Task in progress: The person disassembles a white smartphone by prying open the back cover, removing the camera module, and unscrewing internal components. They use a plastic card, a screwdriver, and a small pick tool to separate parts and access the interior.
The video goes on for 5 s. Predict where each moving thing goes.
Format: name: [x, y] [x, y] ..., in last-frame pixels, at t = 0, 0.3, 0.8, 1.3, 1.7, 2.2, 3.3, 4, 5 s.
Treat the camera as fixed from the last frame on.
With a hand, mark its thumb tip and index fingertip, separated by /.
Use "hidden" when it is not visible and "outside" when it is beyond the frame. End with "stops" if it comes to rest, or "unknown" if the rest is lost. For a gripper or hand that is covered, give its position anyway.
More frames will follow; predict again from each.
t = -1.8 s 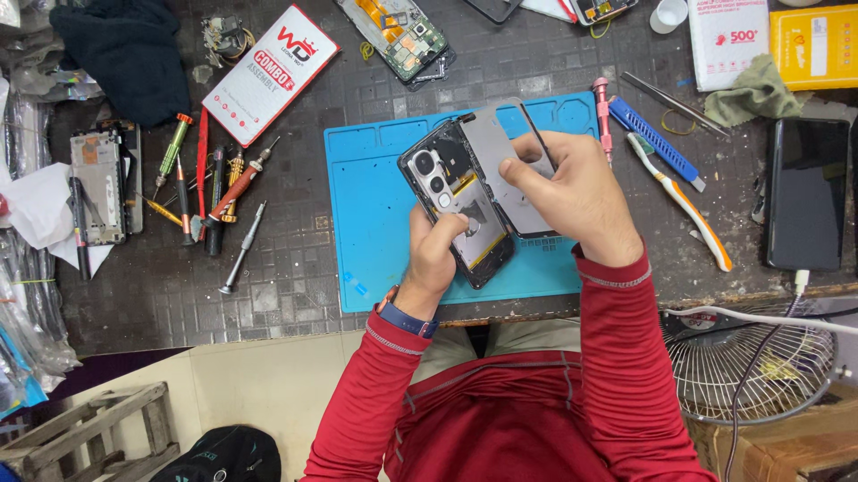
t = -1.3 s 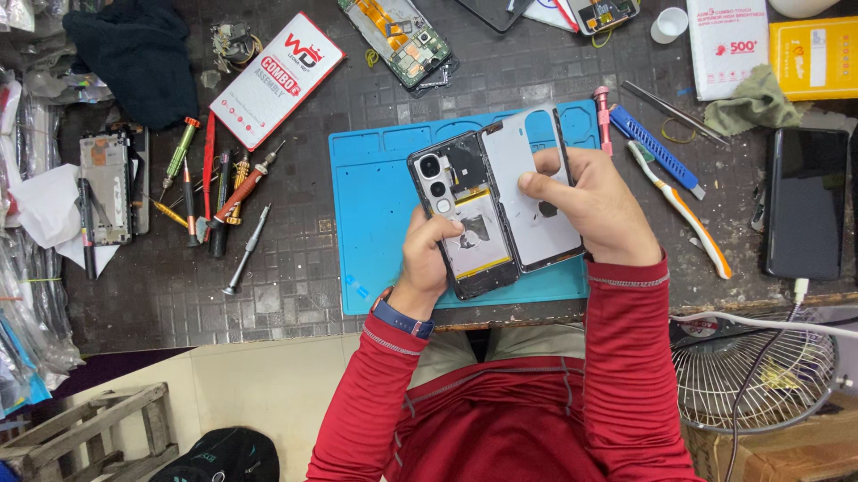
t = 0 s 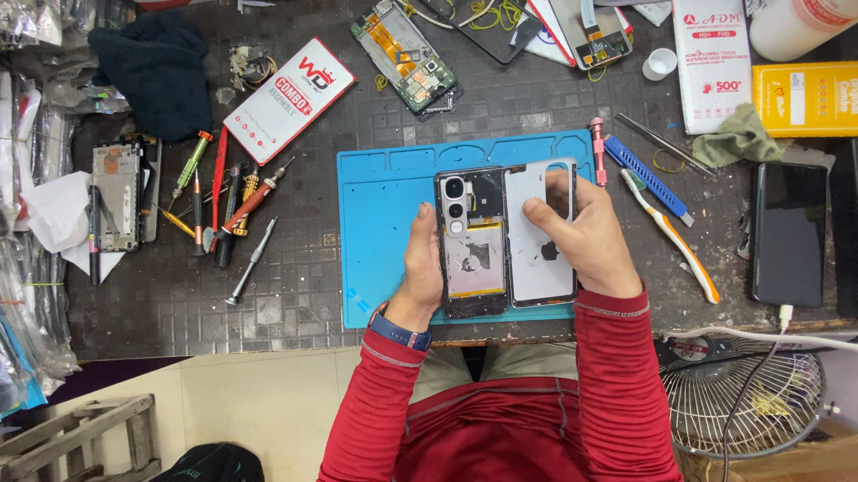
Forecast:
white phone back cover: [539, 234] [541, 239] [538, 241] [512, 235] [512, 245] [522, 271] [522, 271] [522, 271] [530, 244]
silver camera lens cover: [454, 204] [454, 209] [455, 212] [428, 212] [444, 226] [444, 226] [444, 226] [444, 226] [448, 217]
left hand: [424, 206]/[485, 199] [430, 206]/[488, 202] [438, 207]/[477, 191] [444, 213]/[413, 178] [400, 216]/[389, 182] [510, 315]/[491, 285] [472, 321]/[468, 276] outside/[259, 14] [478, 214]/[471, 174]
right hand: [527, 208]/[527, 193] [530, 207]/[528, 195] [529, 203]/[532, 196] [523, 209]/[543, 167] [526, 222]/[547, 186] [567, 117]/[560, 111] unknown

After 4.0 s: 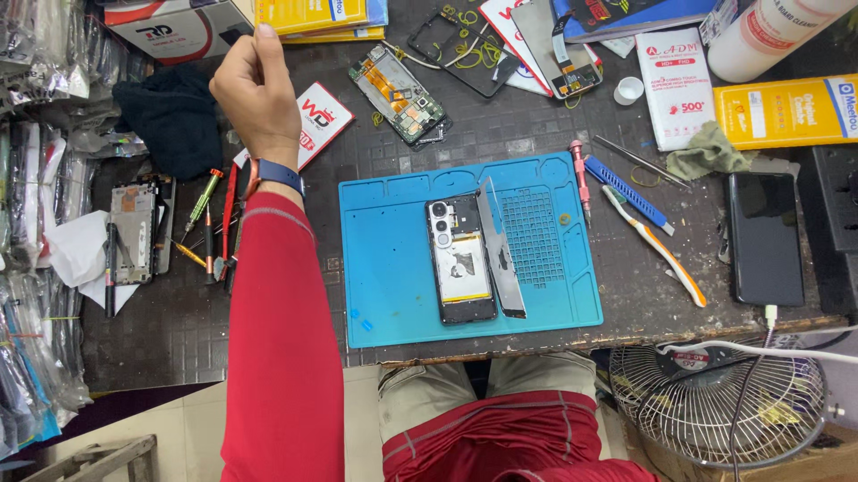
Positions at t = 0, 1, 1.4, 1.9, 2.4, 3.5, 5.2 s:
white phone back cover: [500, 249] [519, 252] [517, 252] [528, 253] [585, 263] [511, 142] [509, 137]
left hand: [258, 11]/[275, 65] [472, 232]/[464, 196] [474, 230]/[464, 197] [476, 228]/[465, 196] [476, 229]/[465, 199] [474, 230]/[462, 198] outside
right hand: outside/[392, 468] [501, 213]/[502, 181] [493, 212]/[498, 188] [509, 214]/[514, 189] [602, 211]/[613, 184] [569, 143]/[594, 131] [601, 87]/[614, 84]

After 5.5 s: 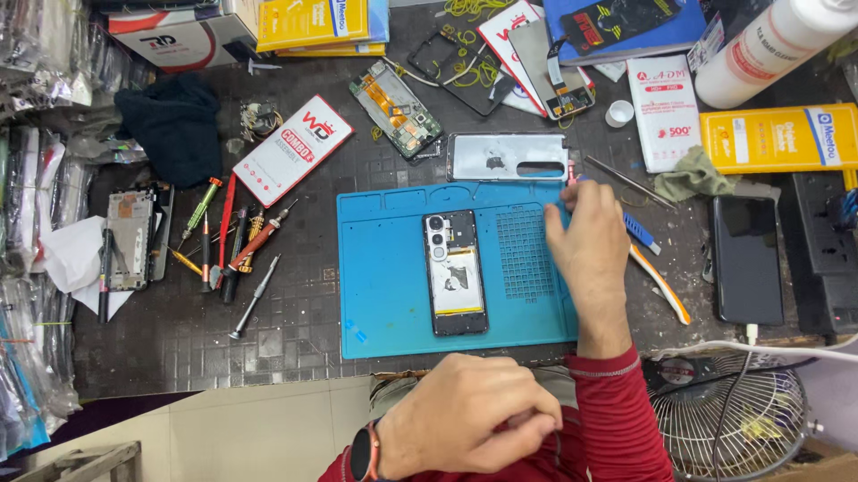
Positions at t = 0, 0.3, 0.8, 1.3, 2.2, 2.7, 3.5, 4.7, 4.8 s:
smartphone body with exposed battery: [454, 273] [454, 273] [454, 273] [454, 273] [459, 277] [463, 287] stops
silver camera lens cover: [437, 238] [437, 238] [437, 238] [437, 238] [443, 241] [493, 265] [481, 270] stops
pink screwdriver: [571, 174] [580, 188] [568, 189] [574, 191] [587, 186] [569, 197] [476, 262] stops
left hand: [546, 428]/[544, 422] [510, 414]/[507, 410] unknown
right hand: [548, 204]/[568, 193] [564, 215]/[586, 197] [575, 214]/[593, 201] [581, 218]/[593, 206] [605, 198]/[599, 205] [578, 202]/[570, 216] [480, 282]/[484, 261] stops

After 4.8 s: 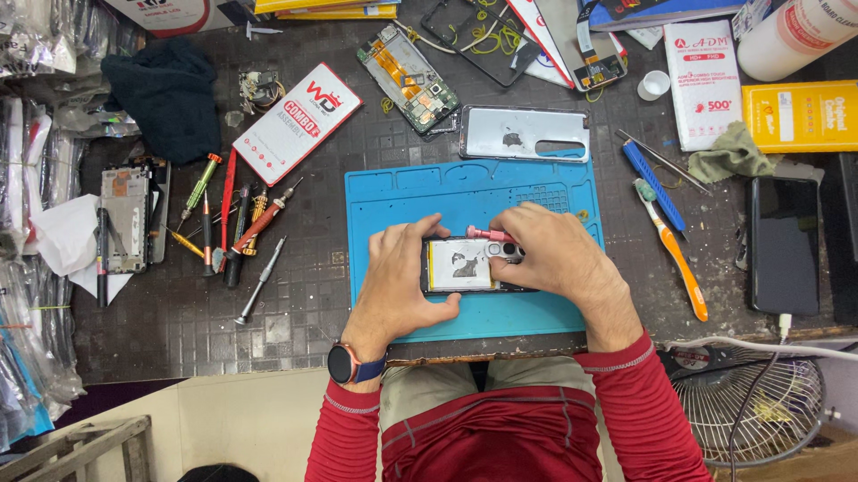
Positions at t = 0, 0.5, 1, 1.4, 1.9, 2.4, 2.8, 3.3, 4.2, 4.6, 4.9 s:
smartphone body with exposed battery: [480, 265] [481, 267] [478, 263] [486, 254] [492, 251] [470, 238] [469, 235] [469, 235] [468, 242] [460, 251] [470, 253]
silver camera lens cover: [501, 248] [501, 249] [504, 245] [495, 220] [479, 209] [463, 213] [466, 217] [470, 226] [465, 235] [466, 220] [475, 206]
pink screwdriver: [491, 234] [489, 233] [584, 184] stops
left hand: [454, 299]/[438, 219] [456, 302]/[448, 226] [460, 300]/[453, 243] [490, 304]/[470, 250] [482, 247]/[519, 220] [441, 222]/[499, 216] [450, 233]/[492, 206] [451, 240]/[491, 209] [440, 237]/[489, 208] [433, 232]/[495, 214] [434, 234]/[488, 224]
right hand: [493, 263]/[498, 231] [491, 264]/[497, 231] [575, 199]/[581, 184] [569, 207]/[585, 187] [566, 203]/[580, 192] [480, 242]/[497, 214] [477, 248]/[486, 219] [476, 249]/[492, 228] [475, 251]/[491, 240] [477, 237]/[496, 226] [495, 214]/[502, 196]

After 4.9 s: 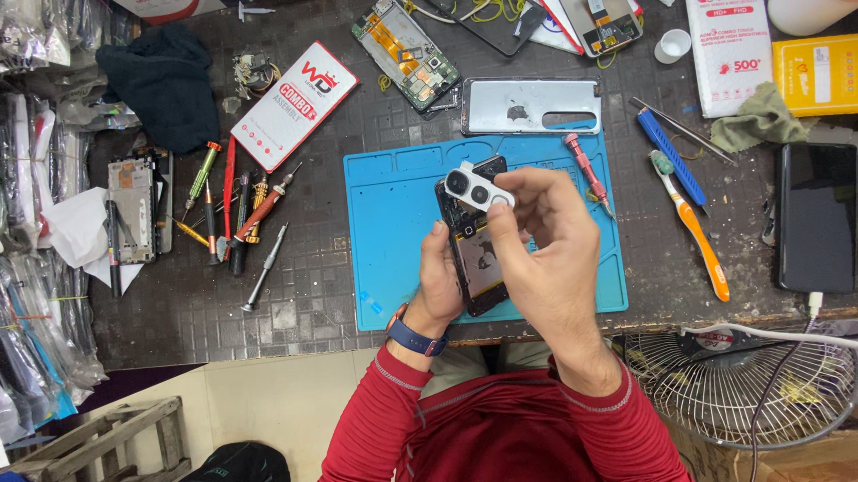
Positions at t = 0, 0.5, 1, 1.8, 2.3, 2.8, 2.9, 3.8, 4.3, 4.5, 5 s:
smartphone body with exposed battery: [479, 238] [482, 245] [486, 203] [483, 230] [480, 233] [467, 232] [469, 231] [466, 236] [476, 232] [487, 210] [494, 198]
silver camera lens cover: [479, 191] [480, 180] [446, 209] [440, 233] [471, 233] [548, 121] [550, 118] [561, 114] [564, 104] [563, 107] [557, 94]
left hand: [437, 222]/[495, 209] [441, 218]/[507, 211] [434, 230]/[508, 201] [429, 217]/[515, 200] [432, 217]/[501, 192] [416, 212]/[494, 185] [417, 212]/[496, 185] [413, 216]/[494, 188] [426, 196]/[518, 183] [431, 160]/[538, 166] [450, 151]/[541, 157]
right hand: [495, 203]/[503, 184] [499, 188]/[506, 166] [440, 240]/[454, 232] [454, 273]/[446, 265] [476, 246]/[502, 248] [583, 115]/[580, 109] [584, 103]/[573, 90] [559, 134]/[564, 101] [574, 115]/[568, 103] [574, 111]/[580, 76] [558, 108]/[573, 56]

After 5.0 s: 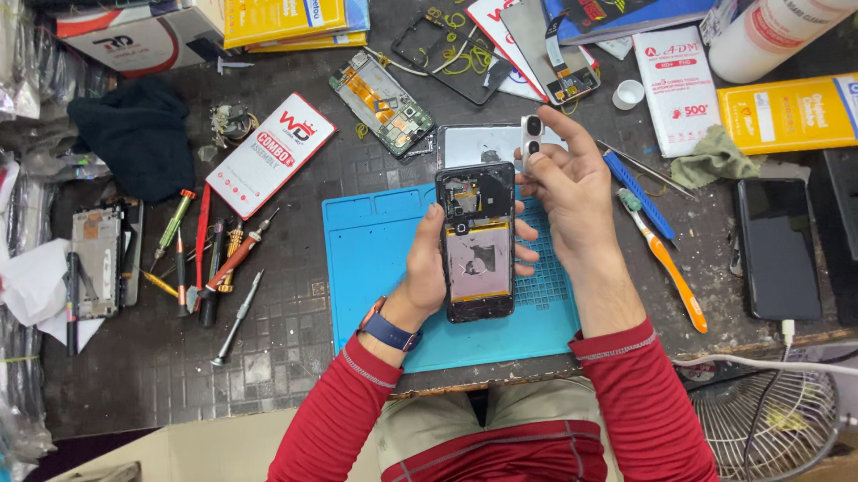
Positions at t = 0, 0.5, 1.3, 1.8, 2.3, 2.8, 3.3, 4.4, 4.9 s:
smartphone body with exposed battery: [477, 242] [454, 227] [416, 208] [436, 219] [446, 218] [451, 224] [458, 229] [469, 234] [468, 233]
silver camera lens cover: [532, 145] [536, 145] [551, 134] [521, 155] [520, 158] [503, 155] [496, 145] stops
pink screwdriver: [559, 211] [559, 211] [559, 211] [559, 211] [559, 211] [559, 211] [559, 211] [559, 211] [545, 191]
left hand: [433, 197]/[521, 202] [405, 194]/[490, 178] [354, 189]/[430, 152] [380, 194]/[458, 164] [382, 195]/[472, 171] [401, 205]/[483, 178] [438, 225]/[498, 185] [452, 226]/[509, 193] [449, 222]/[506, 190]
right hand: [534, 157]/[544, 111] [546, 156]/[558, 113] [551, 152]/[585, 99] [530, 160]/[538, 124] [534, 153]/[538, 140] [526, 163]/[538, 133] [526, 159]/[522, 153] [589, 148]/[591, 147] [547, 190]/[565, 183]

